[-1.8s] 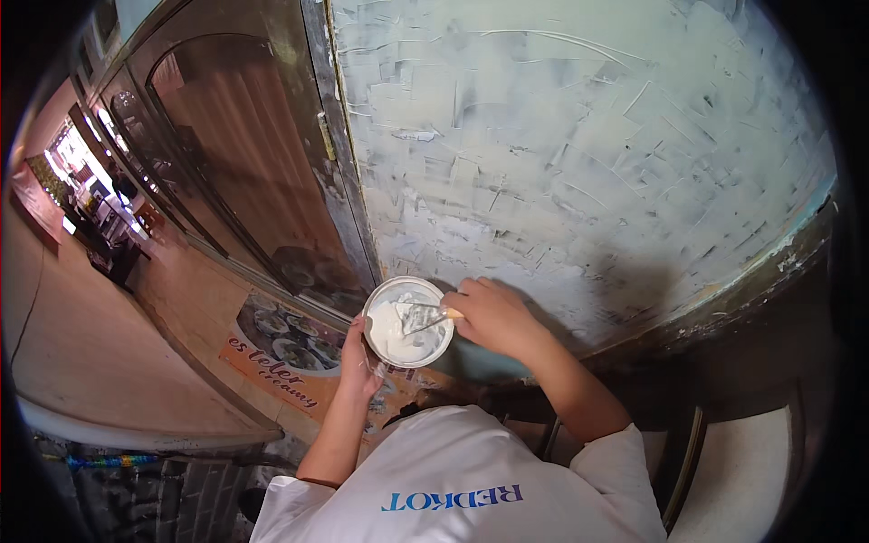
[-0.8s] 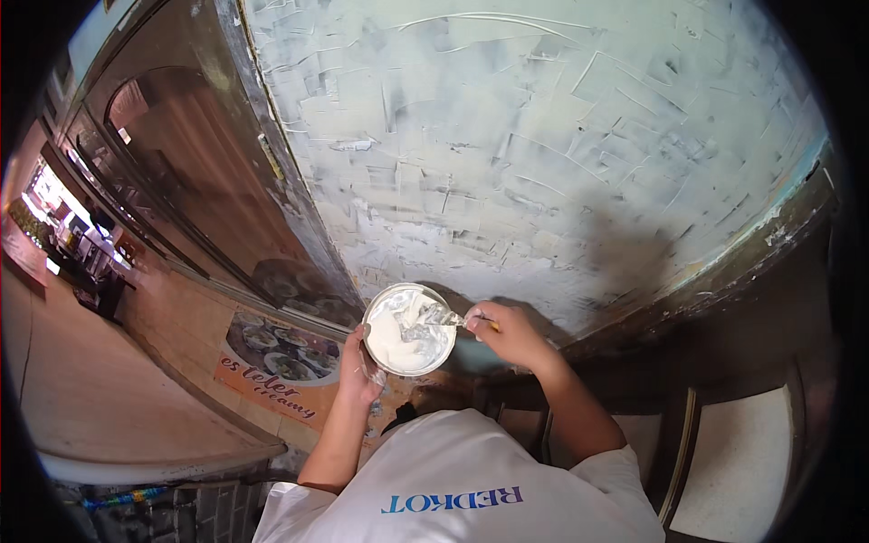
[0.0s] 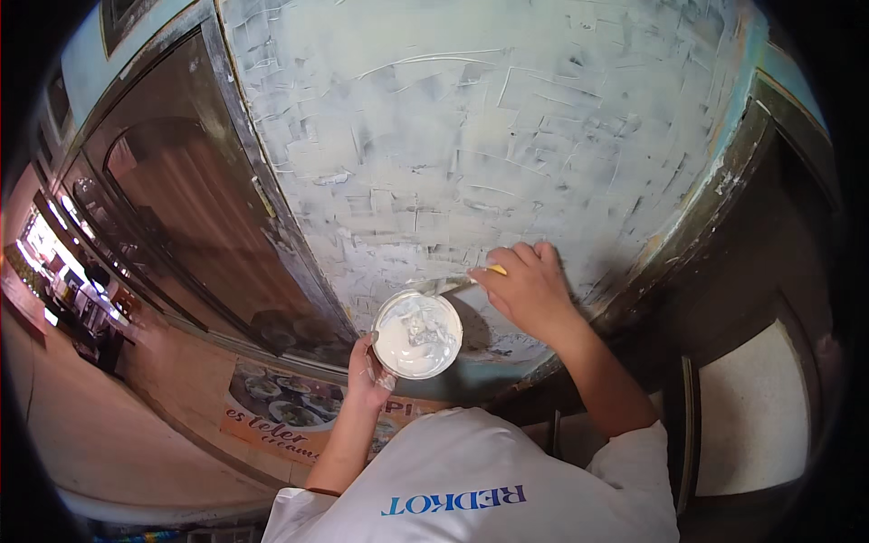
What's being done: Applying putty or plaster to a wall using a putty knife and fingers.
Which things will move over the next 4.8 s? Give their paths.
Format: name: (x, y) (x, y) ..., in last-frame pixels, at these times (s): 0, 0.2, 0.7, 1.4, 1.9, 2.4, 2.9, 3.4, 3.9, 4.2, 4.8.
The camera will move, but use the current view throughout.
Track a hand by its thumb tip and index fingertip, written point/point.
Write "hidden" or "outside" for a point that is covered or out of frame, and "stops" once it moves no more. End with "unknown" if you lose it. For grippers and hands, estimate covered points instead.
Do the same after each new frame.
white tub of putty: (417, 334) (419, 334) (426, 338) (428, 341) (426, 344) (426, 345) (431, 342) (436, 345) stops
putty knife with yellow handle: (462, 280) (463, 256) (459, 256) hidden hidden hidden hidden hidden hidden hidden hidden
left hand: (372, 333)/(389, 324) (375, 334)/(391, 325) (380, 335)/(397, 328) (383, 339)/(399, 332) (382, 344)/(400, 335) (384, 344)/(403, 334) (387, 342)/(405, 332) (394, 344)/(411, 334) (397, 341)/(413, 334) stops
right hand: (495, 292)/(478, 274) (495, 265)/(478, 251) (494, 257)/(483, 256) (457, 265)/(461, 268) (461, 238)/(467, 245) (465, 239)/(463, 241) (480, 260)/(476, 257) (450, 259)/(448, 255) (441, 260)/(440, 260) (456, 232)/(455, 232) (476, 224)/(475, 225)

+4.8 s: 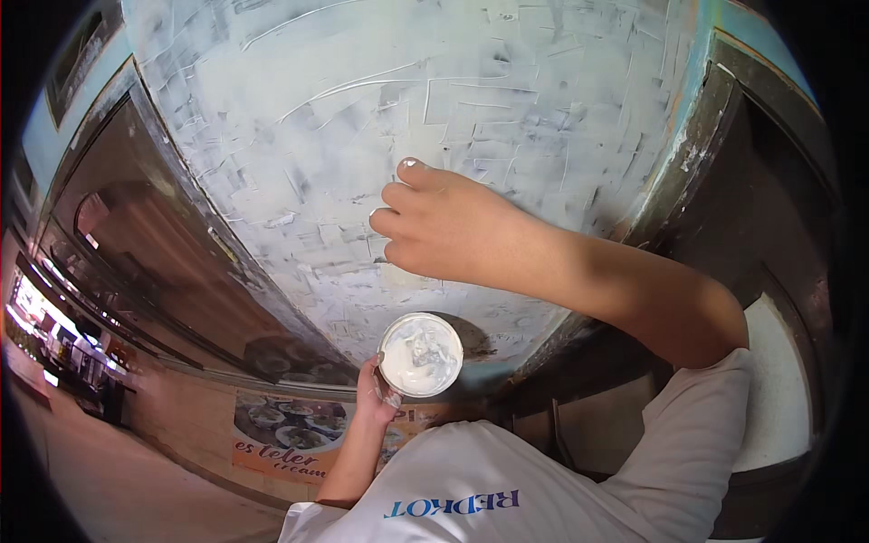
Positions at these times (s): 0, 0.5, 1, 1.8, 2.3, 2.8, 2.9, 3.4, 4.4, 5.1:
putty knife with yellow handle: hidden hidden hidden hidden hidden (457, 250) (457, 277) (465, 277) (469, 275) (560, 286)
right hand: (427, 244)/(426, 244) (414, 245)/(417, 248) (403, 254)/(408, 257) (425, 264)/(431, 268) (457, 255)/(462, 262) (500, 254)/(493, 256) (493, 279)/(484, 279) (499, 289)/(486, 283) (502, 293)/(488, 284) (577, 306)/(581, 292)

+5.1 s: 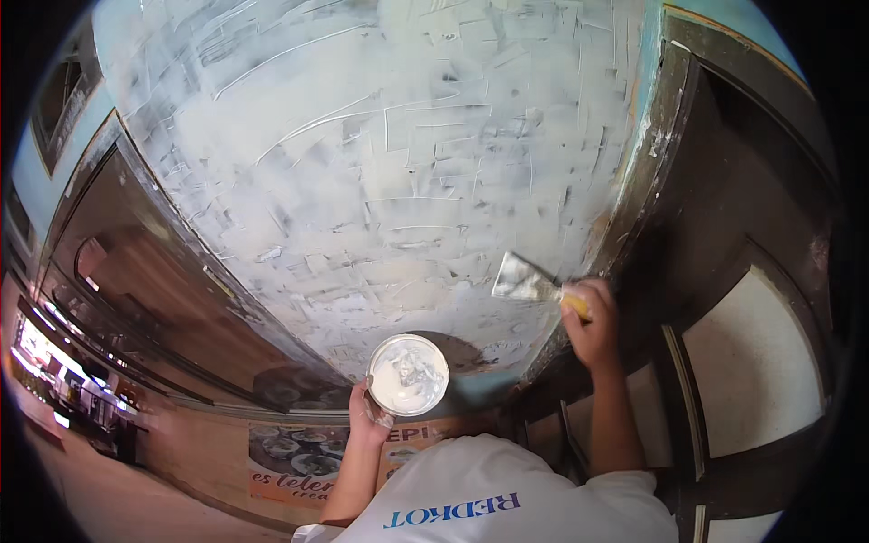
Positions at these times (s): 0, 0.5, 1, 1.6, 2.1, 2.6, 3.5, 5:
white tub of putty: (407, 375) (419, 367) (421, 364) (419, 349) (397, 356) (395, 360) (410, 369) (401, 384)
putty knife with yellow handle: (546, 288) (459, 361) (457, 355) (466, 333) (477, 316) (478, 309) (468, 297) (457, 321)
left hand: (366, 378)/(383, 367) (373, 368)/(392, 358) (370, 366)/(390, 355) (365, 353)/(386, 342) (347, 363)/(366, 349) (346, 367)/(364, 352) (364, 373)/(383, 361) (359, 392)/(374, 379)
right hand: (566, 306)/(567, 292) (479, 375)/(478, 359) (479, 365)/(474, 344) (482, 347)/(484, 329) (482, 339)/(487, 327) (473, 335)/(476, 328) (473, 324)/(476, 318) (459, 346)/(460, 345)

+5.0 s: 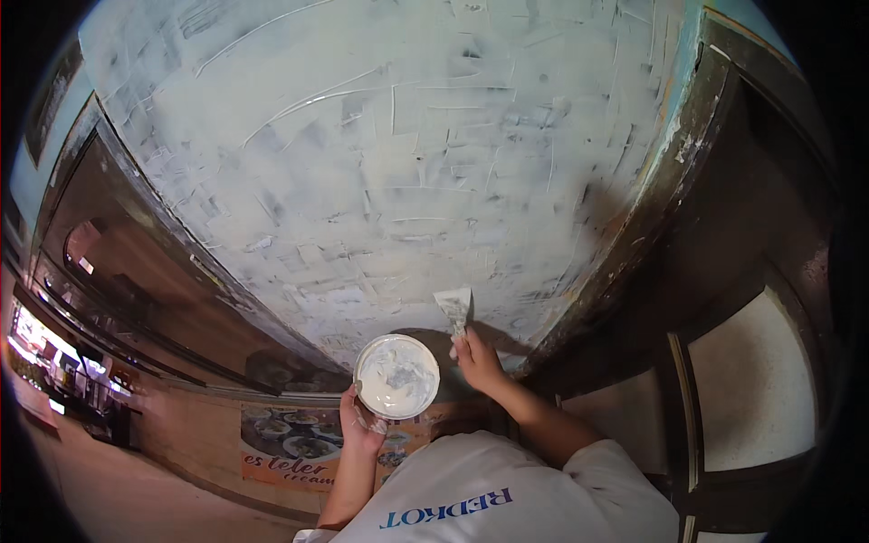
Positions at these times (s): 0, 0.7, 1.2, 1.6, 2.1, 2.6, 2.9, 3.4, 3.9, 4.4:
white tub of putty: (396, 377) (386, 381) (363, 385) (361, 381) (365, 375) (376, 374) (369, 382) stops
putty knife with yellow handle: (458, 314) (418, 297) (408, 307) (393, 302) (422, 302) (413, 303) (434, 319) (432, 316) (395, 284) (425, 336)
left hand: (354, 385)/(370, 371) (347, 388)/(362, 374) (327, 395)/(340, 380) (323, 387)/(337, 374) (327, 381)/(343, 368) stops
right hand: (458, 340)/(459, 338) (419, 327)/(424, 326) (404, 334)/(408, 329) (391, 334)/(393, 329) (420, 335)/(420, 335) (411, 335)/(414, 330) (434, 346)/(436, 343) (427, 341)/(428, 342) (397, 319)/(401, 314) (426, 362)/(429, 352)

